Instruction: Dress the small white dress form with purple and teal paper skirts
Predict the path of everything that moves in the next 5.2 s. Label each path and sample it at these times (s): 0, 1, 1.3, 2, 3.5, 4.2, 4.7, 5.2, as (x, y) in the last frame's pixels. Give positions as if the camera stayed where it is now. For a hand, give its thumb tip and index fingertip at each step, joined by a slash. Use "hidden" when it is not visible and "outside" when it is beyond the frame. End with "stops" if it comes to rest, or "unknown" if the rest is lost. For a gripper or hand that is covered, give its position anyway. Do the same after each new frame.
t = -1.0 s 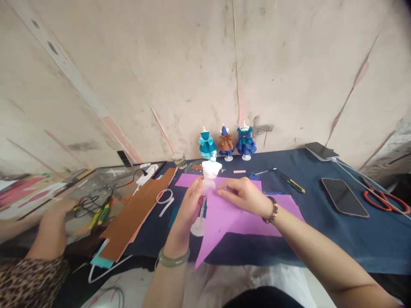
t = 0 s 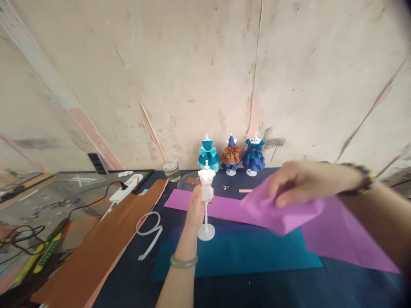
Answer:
small white dress form: (207, 188) (210, 197) (213, 193) (217, 197) (218, 194) (215, 194) (205, 190) (195, 184)
large purple paper sheet: hidden (251, 225) (253, 225) (251, 224) (248, 225) (248, 225) (245, 220) (240, 209)
left hand: (201, 185)/(206, 185) (213, 200)/(217, 196) (210, 197)/(218, 191) (212, 199)/(219, 188) (219, 201)/(223, 202) (216, 201)/(217, 208) (208, 198)/(211, 203) (198, 191)/(201, 195)

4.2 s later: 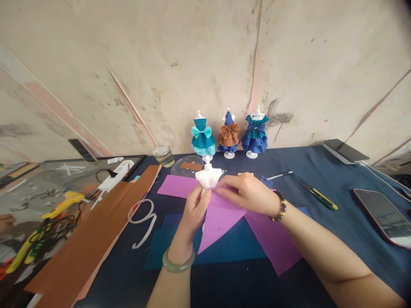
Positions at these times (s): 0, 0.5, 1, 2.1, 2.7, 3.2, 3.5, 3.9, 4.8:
small white dress form: (209, 181) (196, 177) (186, 170) (183, 169) (199, 176) (200, 178) (203, 179) (205, 180) (207, 180)
large purple paper sheet: (247, 216) (244, 209) (238, 197) (237, 200) (237, 215) (238, 214) stops
left hand: (210, 189)/(212, 196) (200, 186)/(204, 190) (190, 178)/(193, 182) (187, 177)/(190, 181) (198, 186)/(200, 191) (200, 188)/(202, 192) (202, 188)/(204, 179) (204, 190)/(205, 192) (203, 189)/(211, 180)
right hand: (216, 190)/(220, 192) (220, 201)/(217, 184) (193, 231)/(200, 228) (204, 231)/(204, 230) (204, 192)/(207, 192) (209, 190)/(207, 192) (209, 191)/(207, 193) (208, 192)/(209, 194) (205, 191)/(212, 192)

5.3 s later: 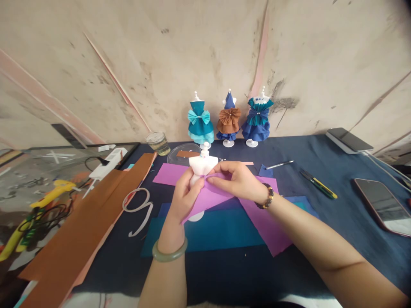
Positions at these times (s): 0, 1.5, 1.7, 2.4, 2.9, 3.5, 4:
small white dress form: (202, 168) (201, 167) (203, 167) (209, 165) (230, 143) (238, 135) (223, 150)
large purple paper sheet: (243, 204) (243, 203) (243, 203) (244, 200) (244, 187) (245, 185) (243, 191)
left hand: (204, 177)/(208, 169) (202, 176)/(204, 178) (203, 176)/(206, 174) (205, 178)/(206, 163) (189, 186)/(200, 166) (211, 181)/(209, 183) (198, 179)/(197, 158)
right hand: (208, 180)/(209, 181) (208, 180)/(205, 181) (207, 179)/(209, 179) (211, 179)/(205, 151) (227, 155)/(226, 137) (235, 146)/(238, 131) (223, 163)/(220, 144)

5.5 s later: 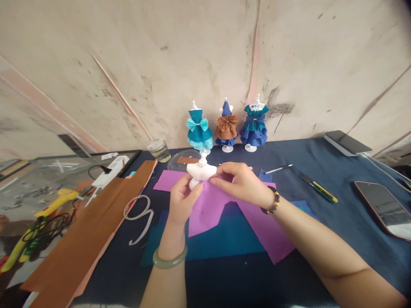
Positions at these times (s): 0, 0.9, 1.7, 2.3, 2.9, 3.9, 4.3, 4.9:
left hand: (203, 183)/(202, 171) (204, 184)/(203, 171) (205, 184)/(202, 170) (204, 184)/(203, 173) (203, 185)/(202, 175) (207, 189)/(207, 177) stops
right hand: (212, 182)/(212, 184) (209, 182)/(211, 185) (209, 182)/(211, 184) (210, 184)/(211, 184) (212, 187)/(211, 190) (210, 186)/(214, 186) (213, 186)/(212, 188) (212, 190)/(209, 191)

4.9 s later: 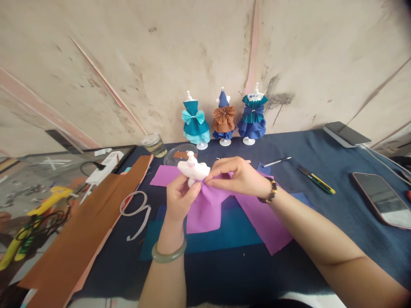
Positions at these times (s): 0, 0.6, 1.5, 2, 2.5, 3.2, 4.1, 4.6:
right hand: (208, 184)/(205, 185) (204, 187)/(212, 176) (209, 181)/(209, 176) (208, 186)/(203, 188) (205, 181)/(209, 183) (205, 182)/(209, 184) (207, 187)/(206, 188) (205, 185)/(209, 185)

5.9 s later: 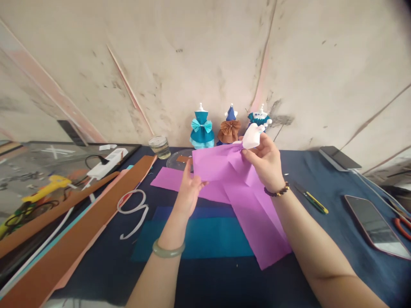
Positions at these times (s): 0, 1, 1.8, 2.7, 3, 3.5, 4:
small white dress form: (252, 139) (244, 142) (213, 171) (212, 173) (212, 176) (209, 184) (200, 183)
large purple paper sheet: (241, 184) (241, 184) (231, 204) (232, 203) (230, 206) (228, 221) (236, 211)
left hand: (197, 173)/(190, 157) (215, 179)/(211, 171) (212, 191)/(210, 183) (210, 187)/(211, 182) (213, 191)/(210, 183) (212, 195)/(208, 182) (210, 195)/(206, 183)
right hand: (241, 151)/(248, 131) (237, 156)/(242, 135) (215, 188)/(212, 158) (218, 187)/(213, 149) (221, 190)/(211, 152) (220, 196)/(207, 155) (216, 193)/(217, 194)

